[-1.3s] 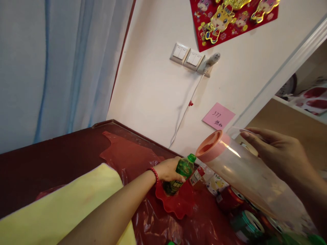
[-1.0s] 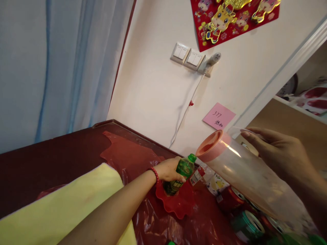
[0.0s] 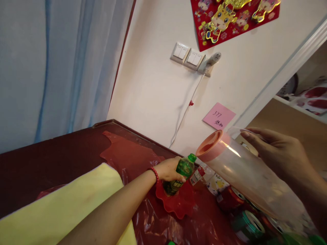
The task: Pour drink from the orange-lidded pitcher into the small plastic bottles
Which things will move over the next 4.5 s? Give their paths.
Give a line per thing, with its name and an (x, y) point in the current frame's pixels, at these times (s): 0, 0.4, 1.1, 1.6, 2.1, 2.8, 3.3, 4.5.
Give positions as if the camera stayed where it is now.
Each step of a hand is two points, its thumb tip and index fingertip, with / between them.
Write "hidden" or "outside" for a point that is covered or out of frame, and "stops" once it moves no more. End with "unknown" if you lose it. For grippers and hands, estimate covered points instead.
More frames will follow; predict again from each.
clear pitcher with orange lid: (250, 176) (249, 175) (250, 175) (249, 174) (248, 174) (249, 173) (249, 173) (244, 172)

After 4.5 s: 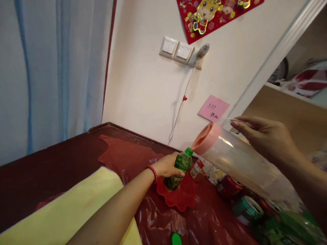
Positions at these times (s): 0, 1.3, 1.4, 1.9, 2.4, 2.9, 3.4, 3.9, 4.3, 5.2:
clear pitcher with orange lid: (239, 161) (242, 157) (242, 157) (241, 155) (240, 155) (240, 155) (241, 155) (242, 154) stops
right hand: (232, 123)/(233, 121) (235, 119)/(231, 117) (235, 119)/(231, 117) (233, 119)/(230, 117) (231, 119)/(228, 119) (230, 119)/(228, 118) (232, 118)/(229, 117) (233, 117)/(230, 116) stops

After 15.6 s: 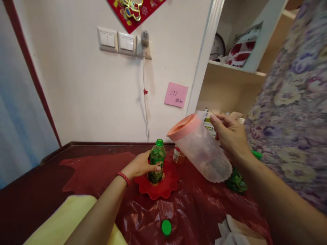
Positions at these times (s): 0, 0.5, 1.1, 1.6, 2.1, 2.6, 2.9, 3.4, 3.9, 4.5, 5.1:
clear pitcher with orange lid: (200, 148) (199, 159) (197, 159) (199, 159) stops
green bottle cap: (167, 227) (167, 227) (167, 227) (167, 227) (167, 227) (167, 227) (167, 219) (166, 232) (170, 143) (161, 143) (161, 143)
right hand: (211, 118)/(209, 118) (225, 148)/(220, 151) (224, 155)/(218, 157) (226, 159)/(227, 154) (238, 155)/(238, 148) (169, 225)/(169, 222) (164, 238)/(164, 231) (166, 237)/(164, 227) (171, 145)/(167, 142) (160, 142)/(158, 140) (159, 142)/(159, 140)

